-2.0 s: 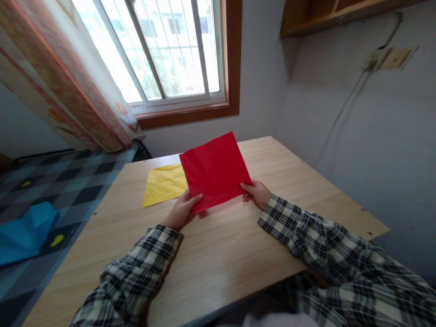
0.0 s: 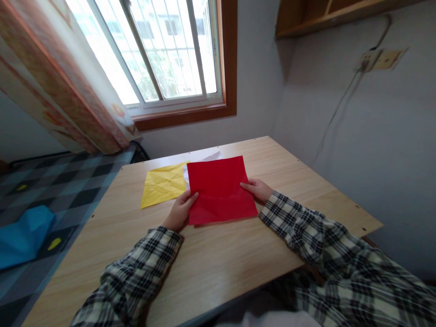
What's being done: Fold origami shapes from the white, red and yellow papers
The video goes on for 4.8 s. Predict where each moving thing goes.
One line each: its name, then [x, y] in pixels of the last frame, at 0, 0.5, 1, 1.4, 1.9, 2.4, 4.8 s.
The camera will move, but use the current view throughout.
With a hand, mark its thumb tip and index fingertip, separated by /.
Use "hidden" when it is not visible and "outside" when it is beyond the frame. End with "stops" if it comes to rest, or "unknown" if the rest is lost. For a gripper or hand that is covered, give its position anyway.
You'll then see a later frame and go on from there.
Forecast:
red paper sheet: [220, 191] [219, 195] [225, 198] [226, 189] [231, 175] [190, 173] [168, 199]
left hand: [202, 193]/[203, 190] [197, 190]/[198, 186] [201, 195]/[202, 192] [205, 193]/[208, 189] [191, 186]/[199, 195] [168, 183]/[167, 179] unknown
right hand: [239, 185]/[235, 186] [240, 185]/[239, 182] [243, 179]/[240, 180] [246, 174]/[243, 176] [248, 171]/[247, 173] [246, 172]/[242, 176] [230, 188]/[226, 180]

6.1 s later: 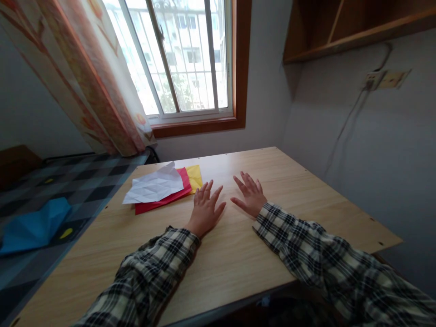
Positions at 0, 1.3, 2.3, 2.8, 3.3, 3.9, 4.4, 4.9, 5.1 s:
white paper sheet: [155, 185] [155, 185] [155, 185] [154, 187] [174, 189] [209, 193] [222, 205] [223, 191] [224, 191]
left hand: [223, 203]/[221, 188] [224, 207]/[223, 197] [186, 198]/[182, 188] [184, 198]/[181, 193] unknown

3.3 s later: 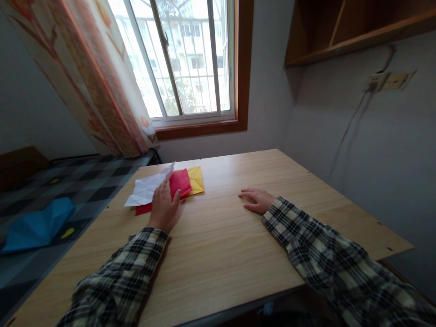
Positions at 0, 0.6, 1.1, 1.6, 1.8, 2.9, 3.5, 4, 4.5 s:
white paper sheet: [175, 189] [209, 193] [222, 205] [223, 191] [224, 191] [224, 192] [224, 192] [225, 202] [225, 203]
right hand: [244, 206]/[238, 196] [243, 187]/[240, 193] [240, 198]/[237, 191] [244, 188]/[244, 185] [243, 187]/[242, 184] [245, 183]/[246, 184] [245, 184]/[245, 185] [248, 186]/[244, 184] [249, 189]/[246, 188]

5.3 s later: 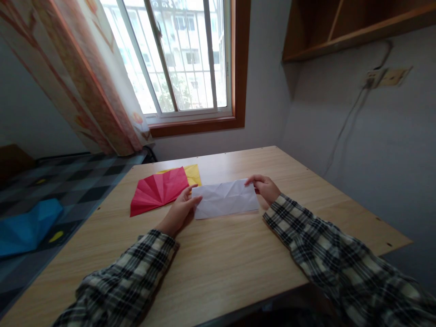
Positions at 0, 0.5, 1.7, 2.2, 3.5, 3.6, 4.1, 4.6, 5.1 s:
left hand: [205, 197]/[203, 186] [204, 197]/[203, 187] [203, 195]/[203, 190] [206, 197]/[208, 196] [207, 200]/[208, 197] [207, 199]/[208, 197] stops
right hand: [252, 184]/[246, 183] [241, 184]/[239, 185] [242, 186]/[242, 184] [244, 183]/[243, 182] [243, 183]/[241, 186] [242, 183]/[241, 187] [239, 189]/[238, 191] [238, 193]/[235, 192] [238, 191]/[236, 194]

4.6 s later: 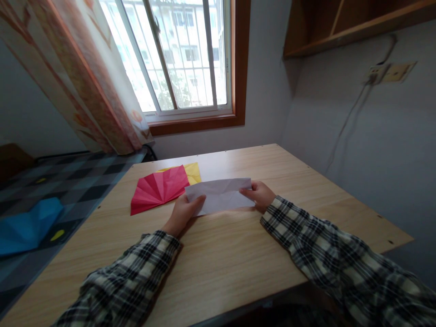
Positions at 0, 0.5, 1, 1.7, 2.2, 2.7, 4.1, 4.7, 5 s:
white paper sheet: [220, 195] [218, 194] [218, 194] [229, 192] [227, 200] [226, 202] [226, 209] [229, 216] [229, 218]
left hand: [207, 196]/[205, 196] [207, 196]/[204, 195] [205, 196]/[201, 191] [202, 192]/[210, 187] [214, 199]/[213, 191] [218, 203]/[220, 206] [216, 202]/[219, 212] [220, 207]/[221, 216] [220, 206]/[219, 217]
right hand: [238, 191]/[235, 190] [238, 189]/[236, 192] [238, 188]/[241, 196] [237, 188]/[238, 198] [236, 192]/[235, 200] [237, 185]/[231, 201] [234, 198]/[230, 206] stops

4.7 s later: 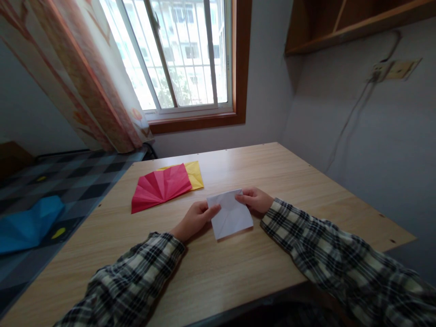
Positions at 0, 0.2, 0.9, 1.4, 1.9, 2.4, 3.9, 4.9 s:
white paper sheet: [230, 214] [230, 216] [231, 216] [232, 218] [232, 221] [232, 220] [227, 189] [227, 187]
left hand: [221, 206]/[222, 215] [221, 205]/[220, 216] [217, 198]/[219, 212] [219, 201]/[215, 214] [220, 204]/[218, 216] [220, 204]/[218, 216] [217, 198]/[212, 207] [212, 194]/[212, 211]
right hand: [235, 197]/[232, 205] [234, 198]/[231, 204] [234, 198]/[232, 205] [233, 199]/[231, 206] [234, 196]/[238, 206] [235, 193]/[240, 204] [237, 189]/[239, 197] [240, 182]/[240, 190]

